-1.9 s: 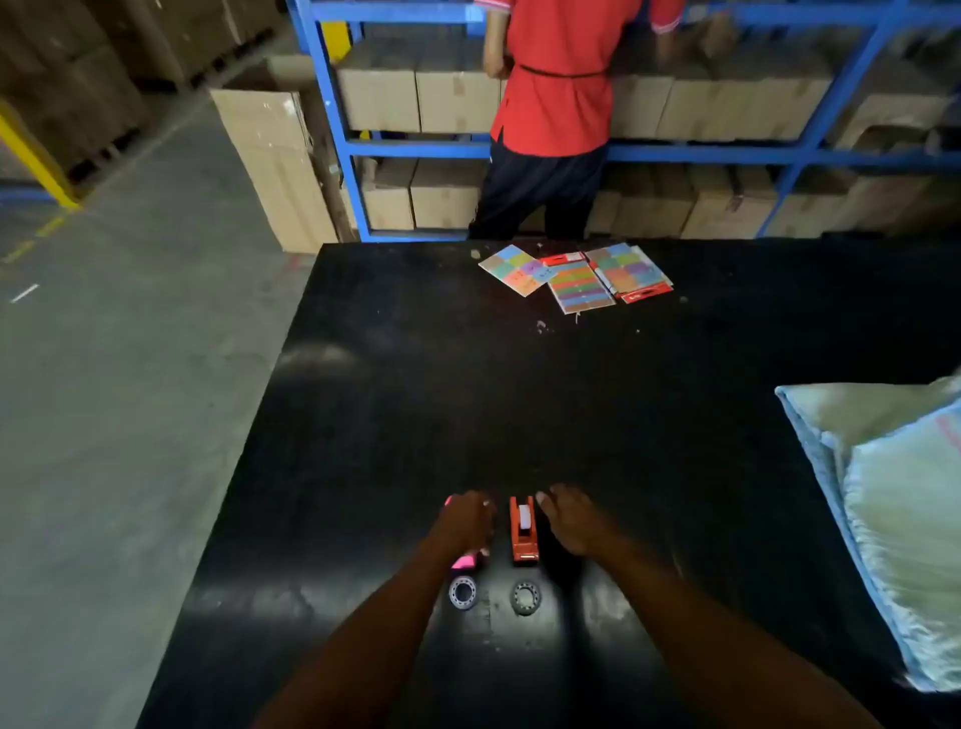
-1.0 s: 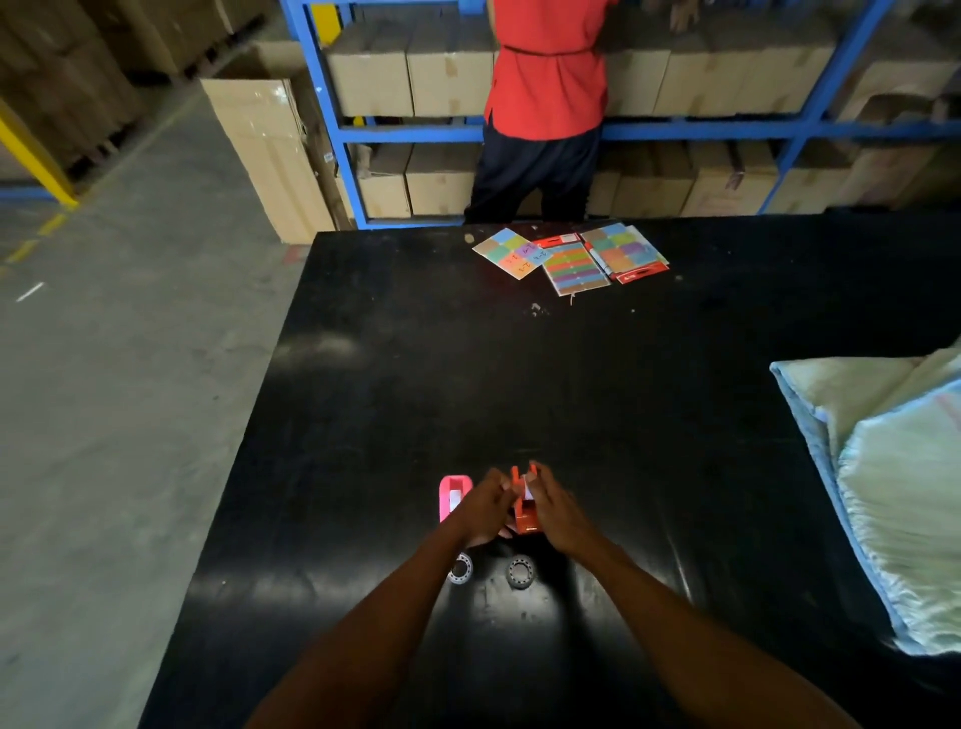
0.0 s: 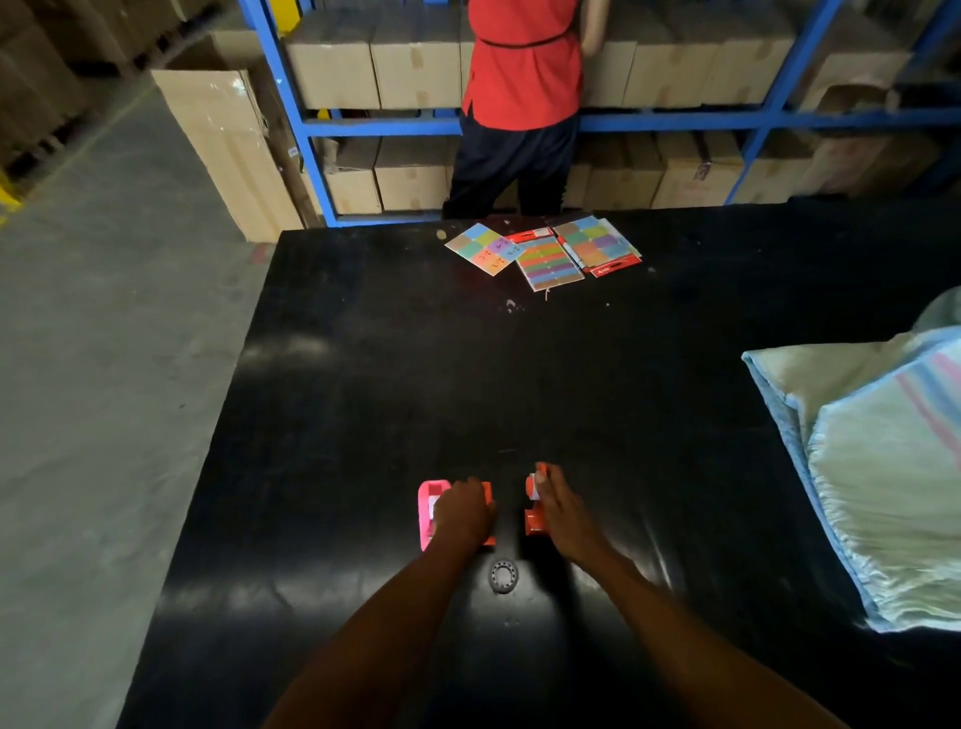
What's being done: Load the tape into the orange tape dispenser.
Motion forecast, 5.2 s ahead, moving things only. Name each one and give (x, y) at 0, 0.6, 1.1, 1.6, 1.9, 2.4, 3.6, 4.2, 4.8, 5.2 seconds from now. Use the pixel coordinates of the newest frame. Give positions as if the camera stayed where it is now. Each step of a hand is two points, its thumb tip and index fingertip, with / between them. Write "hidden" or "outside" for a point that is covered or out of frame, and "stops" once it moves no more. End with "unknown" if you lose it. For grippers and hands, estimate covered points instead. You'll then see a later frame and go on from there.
orange tape dispenser body: (535, 505) (533, 503) (546, 514) (579, 515) (586, 507) (575, 507) (548, 574) (535, 565) (541, 527) (543, 505)
clear tape roll: (503, 576) (503, 576) (503, 576) (503, 576) hidden hidden (526, 567) (510, 542) (536, 503) (539, 488)
thin whitish tape roll: (532, 487) (531, 485) (543, 495) (534, 508) (549, 539) (558, 546) stops
left hand: (491, 499)/(474, 493) (496, 502)/(484, 506) (543, 508)/(552, 497) (541, 522)/(536, 512) (562, 544)/(547, 536) (547, 535)/(534, 521) (542, 580)/(529, 551) (525, 566)/(517, 513) (489, 497)/(491, 485) (493, 497)/(486, 489)
right hand: (538, 473)/(529, 469) (538, 471)/(530, 464) (554, 483)/(543, 472) (589, 485)/(582, 474) (592, 482)/(588, 467) (580, 489)/(579, 471) (539, 546)/(535, 525) (525, 537)/(518, 517) (533, 500)/(526, 507) (549, 478)/(538, 468)

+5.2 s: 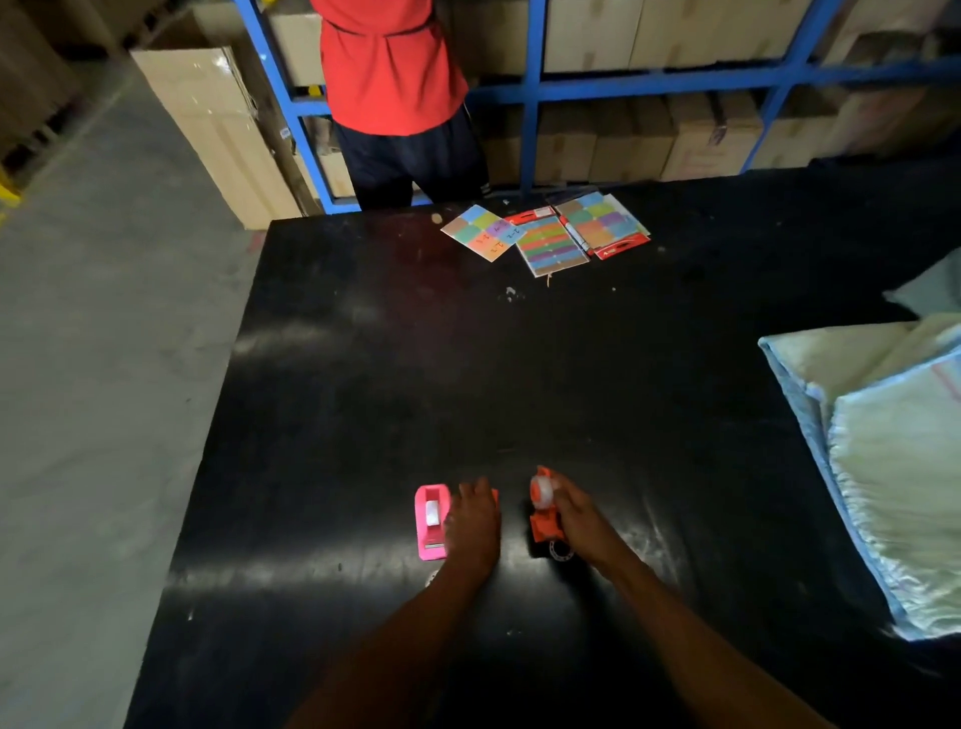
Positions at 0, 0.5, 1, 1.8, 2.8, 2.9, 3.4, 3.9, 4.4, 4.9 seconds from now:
orange tape dispenser body: (544, 513) (550, 511) (527, 531) (497, 564) (458, 570) (460, 571) (461, 560) (453, 519) (460, 515) (487, 512)
orange dispenser side cover: (494, 505) (526, 501) (508, 519) (484, 542) (448, 537) (450, 538) (449, 531) (443, 501) (451, 497) (476, 497)
clear tape roll: (541, 491) (548, 489) (523, 504) (496, 525) (460, 529) (462, 530) (460, 527) (455, 486) (461, 484) (487, 486)
left hand: (493, 501)/(485, 492) (536, 491)/(524, 469) (521, 520)/(514, 492) (488, 548)/(492, 516) (447, 519)/(470, 528) (447, 516)/(473, 529) (449, 516)/(460, 523) (435, 489)/(459, 499) (449, 476)/(478, 488) (469, 479)/(508, 494)
right hand: (549, 482)/(538, 471) (552, 479)/(538, 472) (529, 489)/(519, 477) (505, 506)/(489, 495) (462, 556)/(452, 518) (460, 553)/(455, 518) (461, 528)/(458, 516) (456, 594)/(460, 582) (461, 588)/(460, 577) (503, 508)/(492, 509)

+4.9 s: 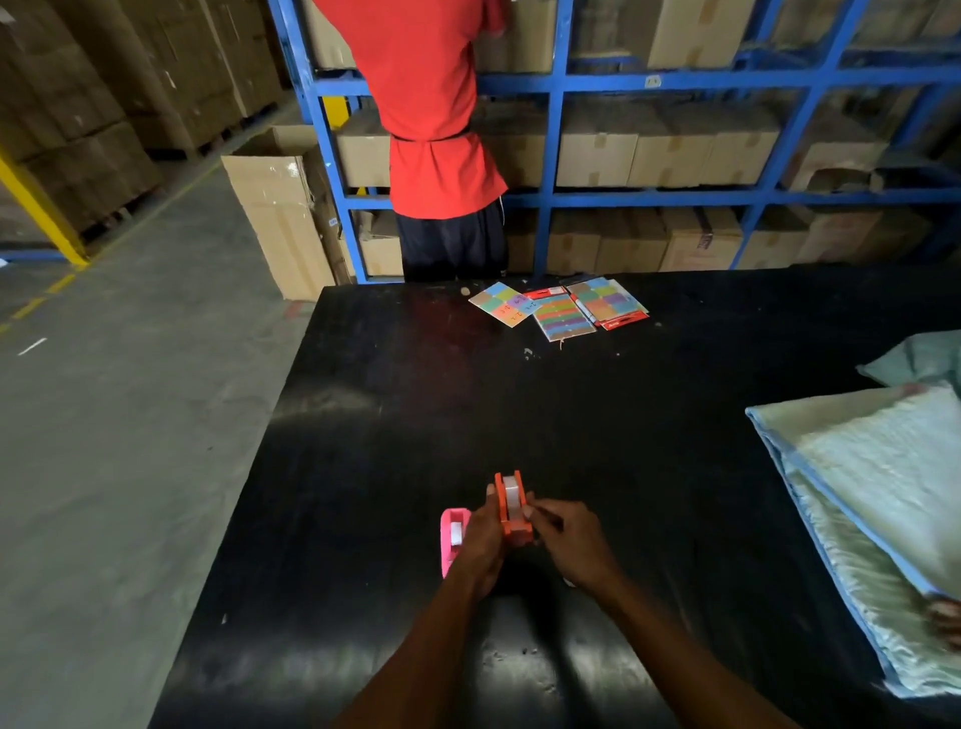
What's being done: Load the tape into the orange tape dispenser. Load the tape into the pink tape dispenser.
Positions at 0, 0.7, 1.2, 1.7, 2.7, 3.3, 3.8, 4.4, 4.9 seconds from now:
orange tape dispenser body: (514, 511) (521, 538) (521, 539) (520, 530) stops
orange dispenser side cover: (502, 507) (512, 533) stops
clear tape roll: (512, 495) (519, 527) stops
thin whitish tape roll: (456, 534) (456, 534) (456, 534) (457, 533) (458, 532) (457, 526) (444, 533) (490, 598) (493, 601)
left hand: (498, 486)/(529, 504) (519, 551)/(522, 540) (524, 548)/(521, 534) (488, 537)/(501, 524) (451, 573)/(447, 506) (442, 568)/(432, 498) (438, 543)/(442, 531) (431, 556)/(434, 549) (417, 556)/(422, 550)
right hand: (526, 511)/(517, 512) (520, 539)/(514, 531) (524, 541)/(519, 539) (542, 526)/(538, 526) (453, 549)/(460, 521) (456, 536)/(461, 527) (444, 535)/(450, 526) (487, 611)/(491, 589) (458, 631)/(479, 579)

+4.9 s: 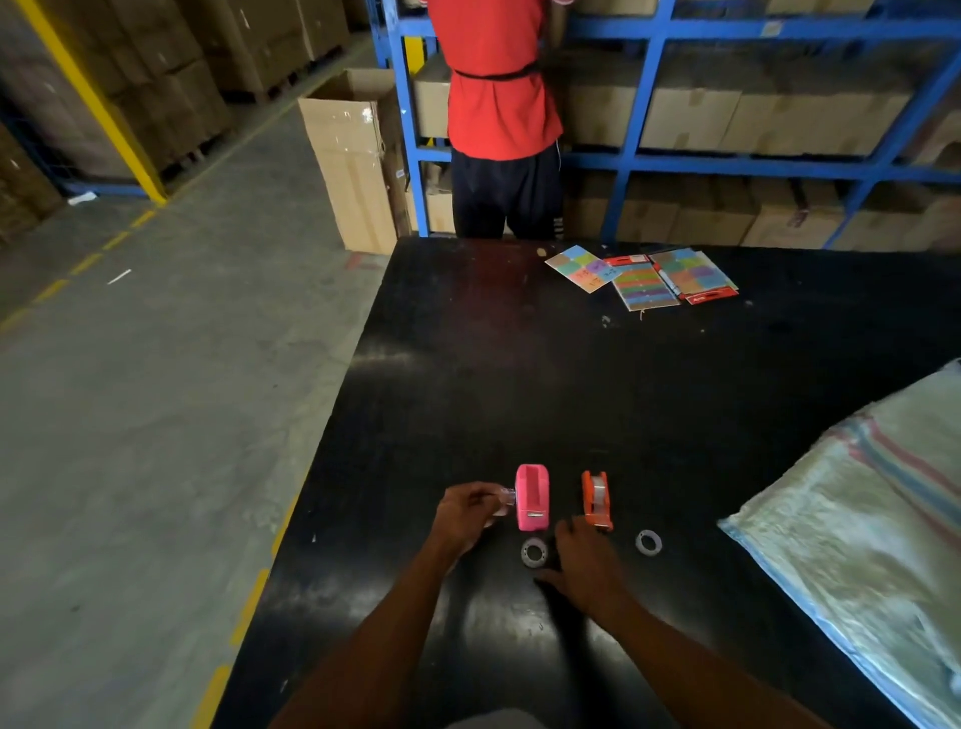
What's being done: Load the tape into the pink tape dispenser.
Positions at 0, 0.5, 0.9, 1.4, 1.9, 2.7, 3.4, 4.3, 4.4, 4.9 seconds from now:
clear tape roll: (535, 552) (530, 526) (535, 502) (531, 506) (533, 498) (531, 489) (535, 480) stops
left hand: (503, 504)/(508, 499) (506, 507)/(511, 504) (520, 508)/(524, 504) (522, 513)/(525, 508) (521, 499)/(527, 496) (520, 491)/(525, 483) (519, 492)/(514, 468) (525, 507)/(529, 470) stops
right hand: (535, 578)/(555, 534) (527, 547)/(532, 530) (537, 522)/(533, 491) (534, 526)/(529, 495) (540, 512)/(534, 487) (532, 500)/(526, 473) (537, 490)/(535, 466) (538, 487)/(540, 473) (534, 486)/(537, 474) (535, 479)/(536, 473)

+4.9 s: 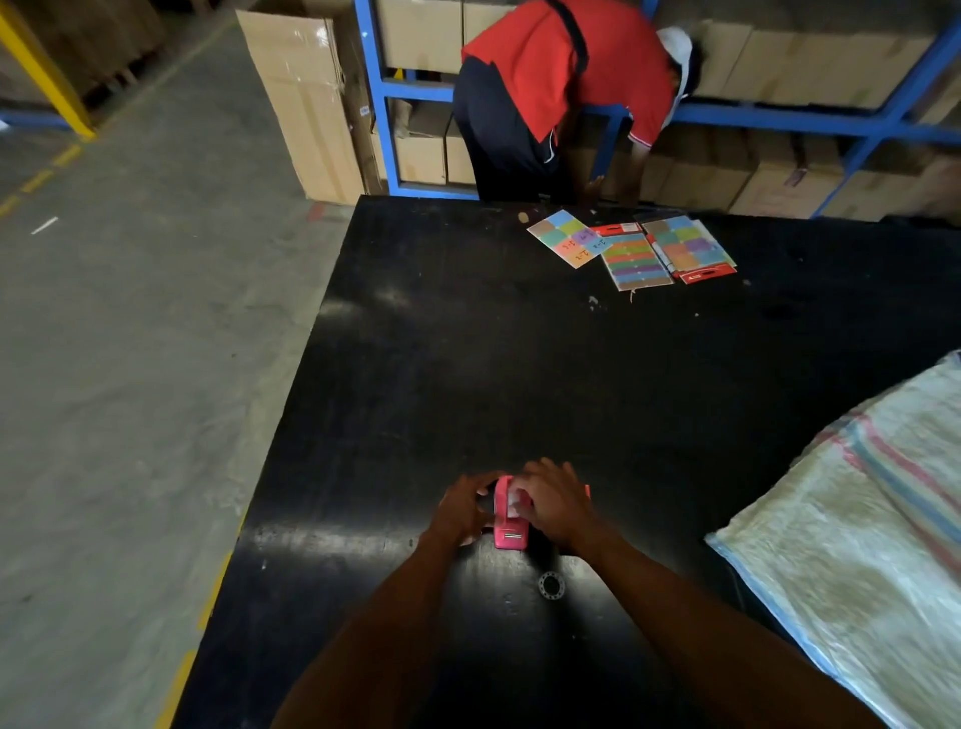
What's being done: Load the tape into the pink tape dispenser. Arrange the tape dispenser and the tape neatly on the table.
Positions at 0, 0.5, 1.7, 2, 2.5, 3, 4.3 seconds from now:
thin whitish tape roll: (632, 562) (632, 562) (632, 562) (632, 562) (631, 572) (561, 614) (459, 509)
thin whitish tape roll: (551, 585) (551, 585) (551, 585) (551, 585) (555, 589) (497, 587) (431, 514)
left hand: (500, 525)/(503, 478) (503, 526)/(502, 478) (504, 522)/(495, 467) (515, 528)/(514, 511) (566, 618)/(570, 580) (507, 611)/(500, 572) (432, 529)/(430, 492)
right hand: (512, 500)/(514, 491) (515, 532)/(517, 529) (530, 595)/(532, 597) (590, 594)/(595, 591) (635, 588)/(627, 559) (550, 630)/(550, 610) (461, 520)/(461, 492)

